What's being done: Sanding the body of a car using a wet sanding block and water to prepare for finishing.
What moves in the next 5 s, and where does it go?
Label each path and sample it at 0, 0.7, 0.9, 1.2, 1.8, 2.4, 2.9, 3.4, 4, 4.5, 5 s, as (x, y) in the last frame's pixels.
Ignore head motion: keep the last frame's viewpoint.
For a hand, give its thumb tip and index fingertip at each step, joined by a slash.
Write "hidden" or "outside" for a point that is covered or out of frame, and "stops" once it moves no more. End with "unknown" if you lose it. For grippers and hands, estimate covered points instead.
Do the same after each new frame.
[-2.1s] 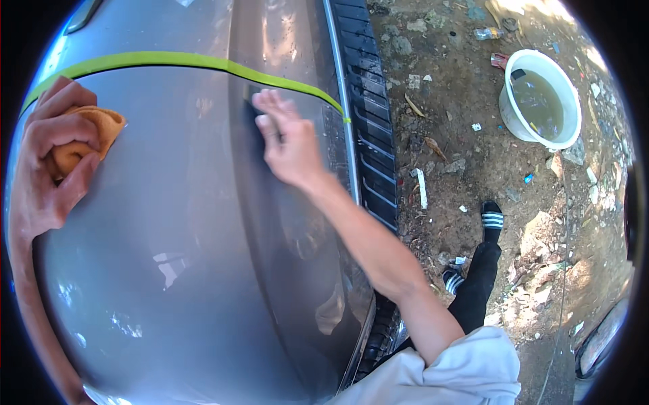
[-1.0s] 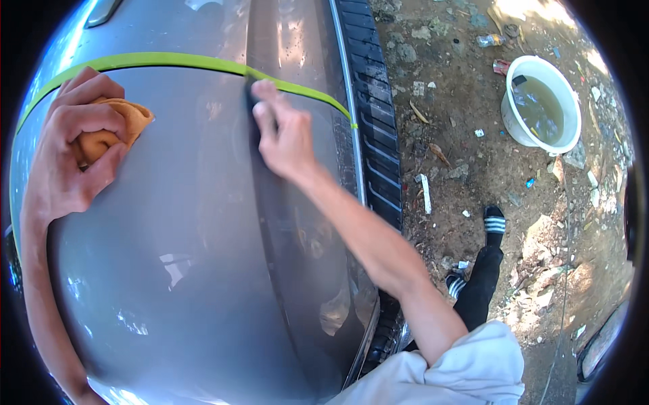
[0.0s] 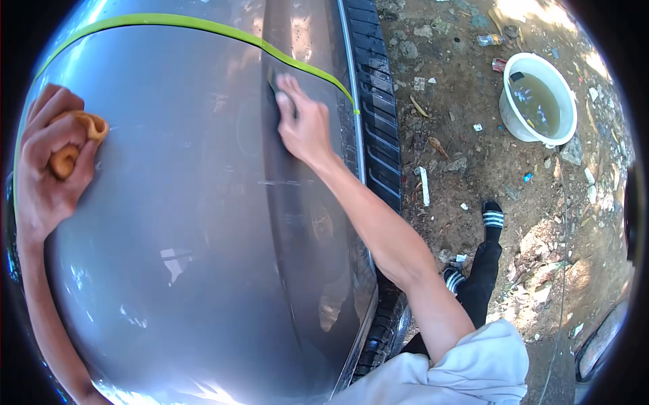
orange cloth: (75, 145) (51, 148) (64, 144) (67, 149) (60, 153) (79, 139) (71, 140) (86, 130) (77, 140) (74, 142) (66, 146)
dark green sanding block: (278, 89) (280, 207) (299, 161) (311, 188) (322, 95) (270, 75) (251, 113) (277, 98) (287, 92) (299, 102) (316, 143)
left hand: (73, 150)/(62, 150) (67, 143)/(57, 149) (73, 137)/(61, 151) (74, 138)/(65, 149) (83, 136)/(74, 139) (79, 144)/(70, 140) (75, 138)/(67, 139) (81, 137)/(70, 137) (77, 144)/(70, 142) (82, 139)/(74, 141) (66, 142)/(60, 146)
right hand: (272, 117)/(268, 90) (297, 206)/(288, 180) (306, 189)/(301, 163) (320, 210)/(314, 187) (327, 131)/(323, 108) (277, 113)/(268, 87) (264, 117)/(253, 96) (280, 130)/(271, 104) (296, 120)/(286, 95) (312, 118)/(303, 96) (321, 136)/(316, 117)

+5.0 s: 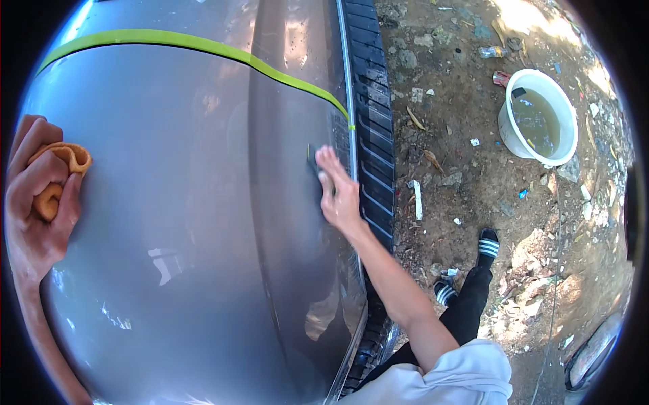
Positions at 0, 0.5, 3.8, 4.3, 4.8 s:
orange cloth: (58, 179) (71, 171) hidden (54, 250) (62, 165)
dark green sanding block: (315, 164) (324, 122) (323, 138) (250, 266) (265, 91)
left hand: (57, 175)/(52, 181) (102, 138)/(115, 141) unknown
right hand: (321, 157)/(316, 137) (324, 157)/(324, 135) (314, 167)/(323, 134) (258, 256)/(262, 207) (254, 127)/(269, 89)

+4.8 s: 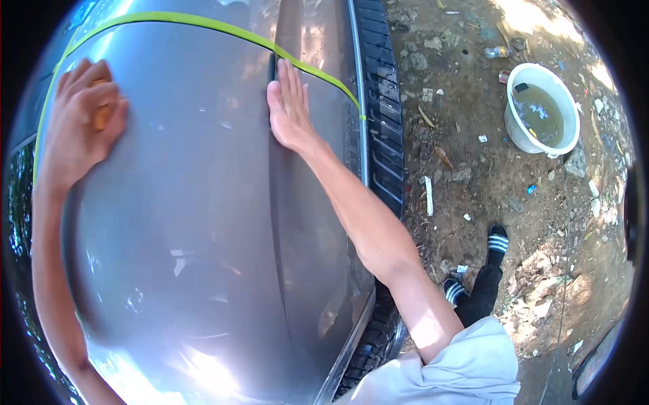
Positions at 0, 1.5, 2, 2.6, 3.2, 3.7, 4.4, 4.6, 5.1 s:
orange cloth: (101, 109) hidden hidden (71, 124) (79, 123) (71, 128) (72, 127) (112, 98) (221, 57)
dark green sanding block: (275, 75) (300, 118) (298, 111) (290, 86) (222, 116) (262, 188) (281, 122) (302, 91) (465, 141)
right hand: (264, 103)/(278, 75) (314, 107)/(309, 96) (304, 110)/(299, 98) (296, 100)/(294, 85) (224, 116)/(219, 87) (272, 192)/(265, 167) (291, 127)/(287, 106) (313, 115)/(310, 96) (413, 209)/(406, 197)

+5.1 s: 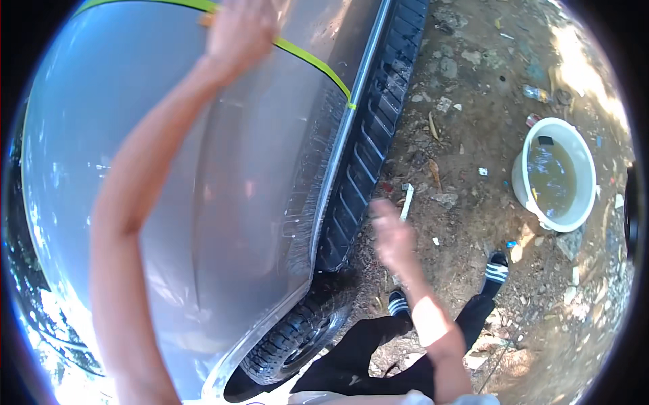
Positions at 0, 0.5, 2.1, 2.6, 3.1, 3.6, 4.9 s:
orange cloth: (210, 19) (220, 230) (481, 168) (544, 182) (441, 184) (207, 204) (247, 173)
dark green sanding block: (464, 177) (527, 257) hidden (572, 185) (545, 184) (421, 188) (376, 144)
left hand: (283, 27)/(280, 3) (246, 245)/(258, 231) (515, 187)/(517, 182) (555, 153)/(552, 181) (537, 186)/(533, 176) (238, 207)/(233, 197) (281, 174)/(279, 163)
right hand: (378, 223)/(376, 207) (531, 261)/(530, 253) (524, 192)/(523, 192) (581, 182)/(574, 175) (555, 175)/(538, 171) (429, 187)/(421, 181) (365, 151)/(365, 135)

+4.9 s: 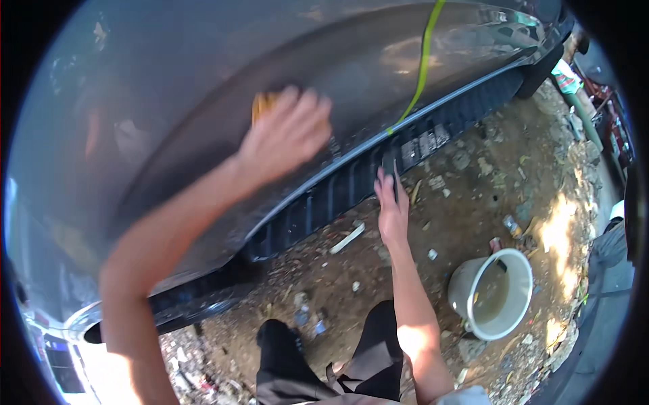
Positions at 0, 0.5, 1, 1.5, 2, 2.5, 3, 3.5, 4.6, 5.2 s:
orange cloth: (268, 107) (269, 52) outside outside (234, 212) (240, 286) (239, 310) (181, 312) (114, 390) hidden
dark green sanding block: (392, 177) (383, 85) (394, 104) (372, 48) (193, 146) (203, 157) (45, 269) (76, 280) (114, 380) (55, 263)
right hand: (382, 176)/(385, 162) (368, 103)/(391, 67) (379, 113)/(394, 78) (370, 66)/(386, 23) (213, 162)/(165, 137) (221, 166)/(174, 152) (67, 267)/(40, 268) (98, 267)/(71, 281) (109, 397)/(128, 395) unknown

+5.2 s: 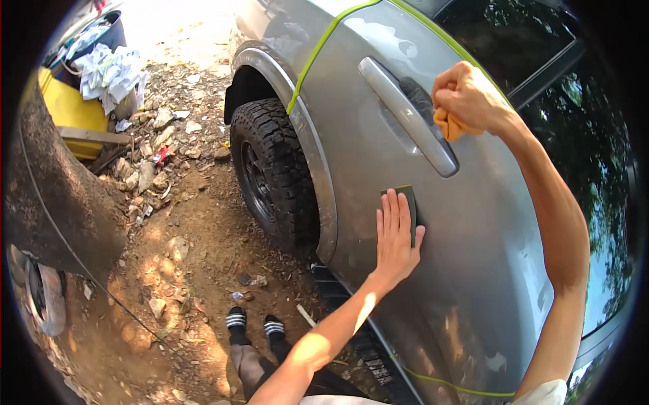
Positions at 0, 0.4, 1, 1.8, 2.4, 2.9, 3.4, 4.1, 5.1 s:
orange cloth: (453, 123) (456, 87) (505, 127) (509, 126) (499, 134) (493, 121) (496, 118) (465, 92) (521, 153)
dark green sanding block: (405, 211) (385, 151) (357, 92) (353, 135) (367, 135) (342, 89) (364, 98) (350, 102) (412, 173)
left hand: (411, 219)/(390, 186) (394, 164)/(377, 136) (373, 112)/(355, 88) (355, 137)/(339, 112) (372, 145)/(355, 118) (362, 108)/(348, 84) (387, 113)/(363, 89) (368, 121)/(354, 95) (437, 194)/(416, 161)
right hand: (438, 98)/(439, 105) (458, 69)/(457, 67) (498, 145)/(505, 98) (509, 147)/(516, 98) (499, 153)/(508, 110) (496, 137)/(501, 95) (501, 130)/(502, 91) (461, 103)/(468, 91) (521, 161)/(512, 148)

